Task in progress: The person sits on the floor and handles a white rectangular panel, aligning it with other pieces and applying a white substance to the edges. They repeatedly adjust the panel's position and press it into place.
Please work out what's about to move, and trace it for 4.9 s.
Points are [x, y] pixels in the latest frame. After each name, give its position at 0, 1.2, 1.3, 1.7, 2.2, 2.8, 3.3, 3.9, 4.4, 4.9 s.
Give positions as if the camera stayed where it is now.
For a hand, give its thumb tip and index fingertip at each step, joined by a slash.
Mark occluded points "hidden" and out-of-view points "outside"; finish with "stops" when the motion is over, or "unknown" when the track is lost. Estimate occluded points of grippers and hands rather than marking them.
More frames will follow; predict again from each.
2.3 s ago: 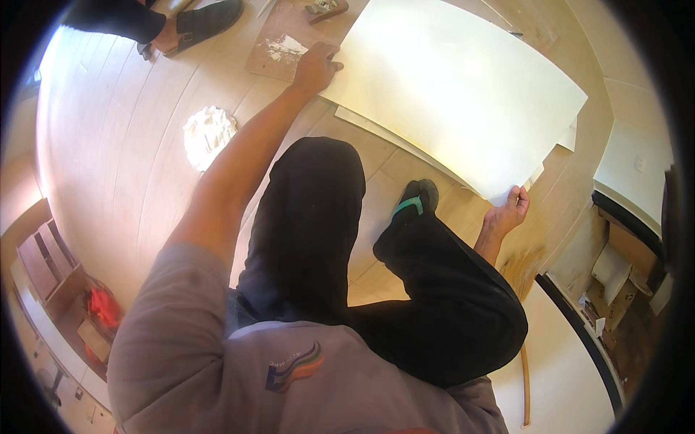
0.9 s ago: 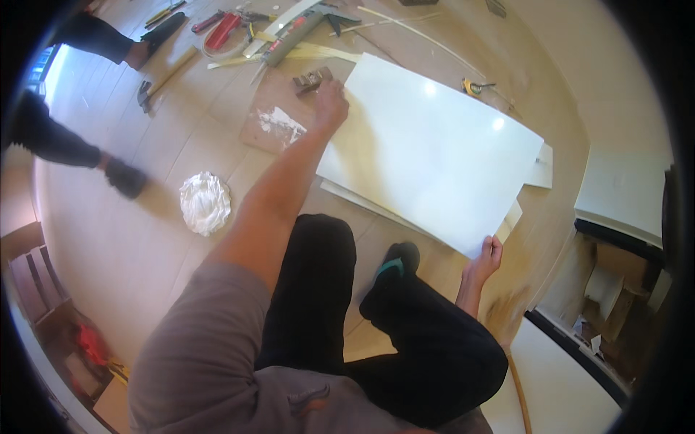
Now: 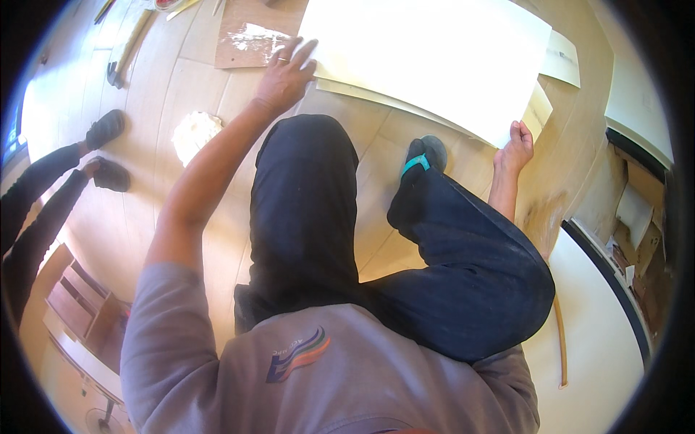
large glossy white laminate sheet: [426, 54] [427, 41] [422, 38] [422, 37] [421, 37] [417, 37] [417, 34] [406, 36] [413, 33] [408, 37]
left hand: [313, 77]/[315, 61] [325, 79]/[327, 72] [330, 79]/[328, 72] [337, 77]/[344, 48] [336, 84]/[310, 30] [331, 16]/[302, 7] outside outside outside outside
right hand: [514, 123]/[517, 122] [500, 123]/[501, 121] [500, 124]/[501, 123] [499, 122]/[500, 121] [500, 119]/[501, 118] [499, 118]/[499, 117] [496, 127]/[493, 128] [504, 136]/[504, 137] [509, 146]/[508, 146] [504, 138]/[503, 137]

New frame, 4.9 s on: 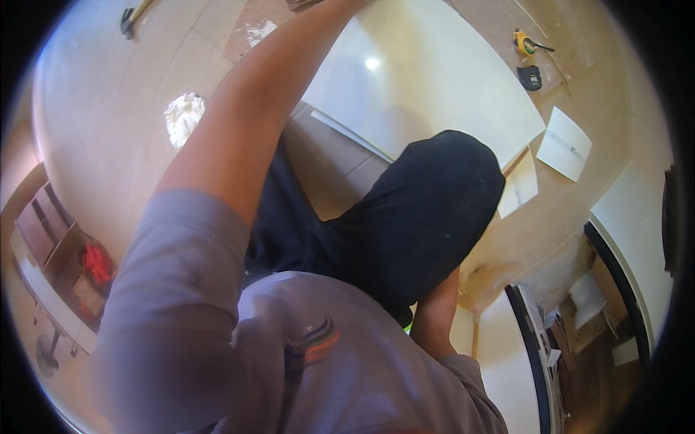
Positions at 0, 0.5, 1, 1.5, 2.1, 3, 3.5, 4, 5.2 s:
large glossy white laminate sheet: [424, 81] [439, 101] [431, 101] [429, 104] [425, 104] [434, 101] [427, 111] [425, 117] [439, 112]
left hand: outside [344, 129]/[363, 115] [386, 145]/[398, 136] [402, 157]/[417, 139] [400, 150]/[417, 132] [400, 153]/[420, 137] [387, 145]/[398, 118] [418, 170]/[438, 142] [406, 158]/[428, 133]
right hand: [475, 203]/[475, 201] [471, 177]/[472, 177] [474, 176]/[474, 175] [474, 177]/[475, 176] [470, 175]/[470, 173] [471, 180]/[473, 181] [462, 185]/[460, 189] [461, 192]/[454, 189] [469, 191]/[459, 186]

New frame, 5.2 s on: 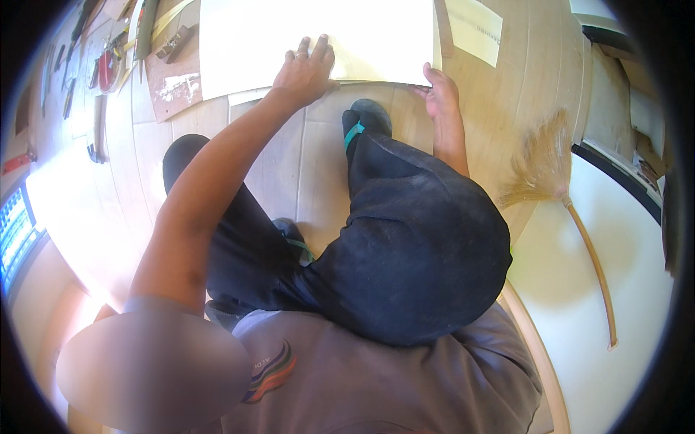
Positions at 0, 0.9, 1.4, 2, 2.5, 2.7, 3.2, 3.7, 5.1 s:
large glossy white laminate sheet: [320, 24] [335, 18] [336, 19] [340, 28] [331, 29] [339, 28] [356, 25] [350, 17] [337, 24]
left hand: [335, 81]/[329, 46] outside outside [405, 32]/[403, 26] [419, 23]/[417, 25] [420, 28]/[417, 29] [414, 26]/[412, 32] [414, 27]/[414, 33] [391, 33]/[417, 49]
right hand: [425, 62]/[417, 68] [421, 72]/[428, 88] [414, 68]/[415, 80] [420, 71]/[412, 83] [420, 66]/[423, 62] [420, 66]/[428, 65] [417, 66]/[428, 61] [420, 66]/[429, 64] [375, 53]/[401, 22]

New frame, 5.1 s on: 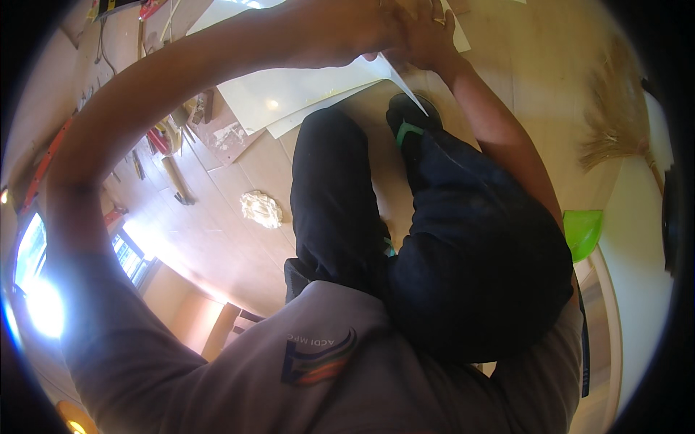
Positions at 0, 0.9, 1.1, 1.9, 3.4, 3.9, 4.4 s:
large glossy white laminate sheet: [299, 74] [286, 91] [273, 96] [276, 62] [293, 32] [293, 39] [301, 47]
left hand: [361, 47]/[402, 47] [294, 68]/[296, 70] [282, 76]/[285, 76] [358, 14]/[360, 8] [286, 105]/[253, 81] [288, 105]/[252, 82] [324, 97]/[296, 61]

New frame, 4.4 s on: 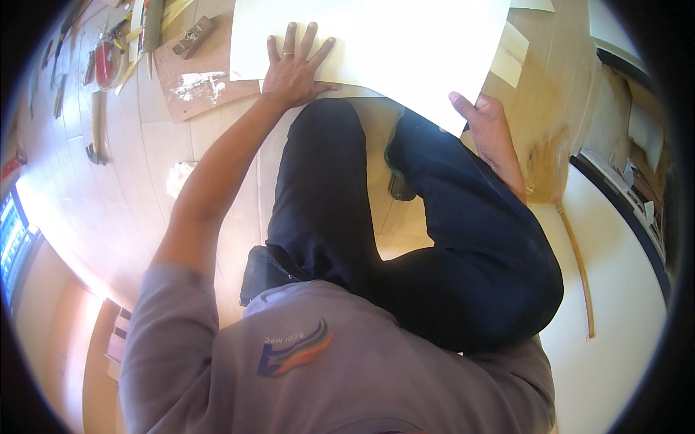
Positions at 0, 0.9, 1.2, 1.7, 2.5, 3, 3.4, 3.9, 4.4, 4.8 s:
large glossy white laminate sheet: [369, 33] [370, 36] [373, 33] [376, 35] [376, 10] [384, 12] [390, 15] [386, 29] [397, 24] [393, 19]
right hand: [455, 92]/[445, 98] [455, 97]/[445, 106] [457, 97]/[447, 107] [458, 100]/[446, 110] [462, 106]/[456, 104] [457, 118]/[450, 114] [473, 86]/[466, 80] [464, 81]/[451, 75] [465, 47]/[458, 41] [461, 50]/[457, 41]

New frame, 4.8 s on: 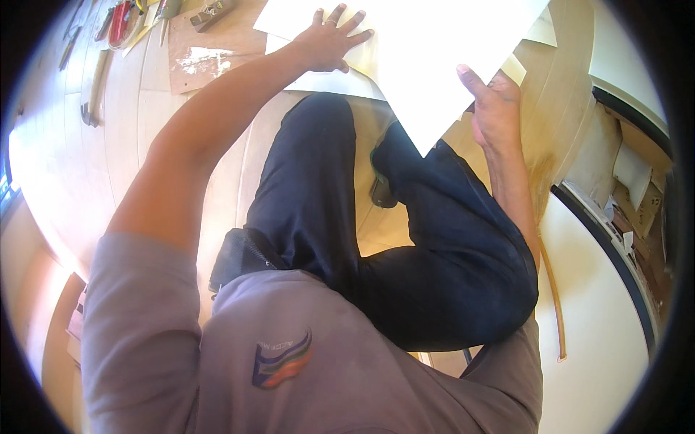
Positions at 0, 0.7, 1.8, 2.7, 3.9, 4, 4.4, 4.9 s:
large glossy white laminate sheet: [402, 30] [404, 33] [404, 41] [403, 39] [400, 22] [409, 20] [373, 4] [386, 6]
left hand: [343, 70]/[370, 29] [337, 66]/[362, 27] [382, 72]/[398, 72] [377, 69]/[394, 66] [372, 57]/[389, 54] [377, 54]/[391, 55] [367, 53]/[382, 50] [375, 57]/[389, 52]
right hand: [461, 65]/[458, 58] [471, 68]/[467, 61] [467, 106]/[452, 95] [431, 111]/[422, 100] [387, 103]/[382, 82] [388, 100]/[384, 80] [400, 78]/[401, 59] [416, 83]/[418, 73]

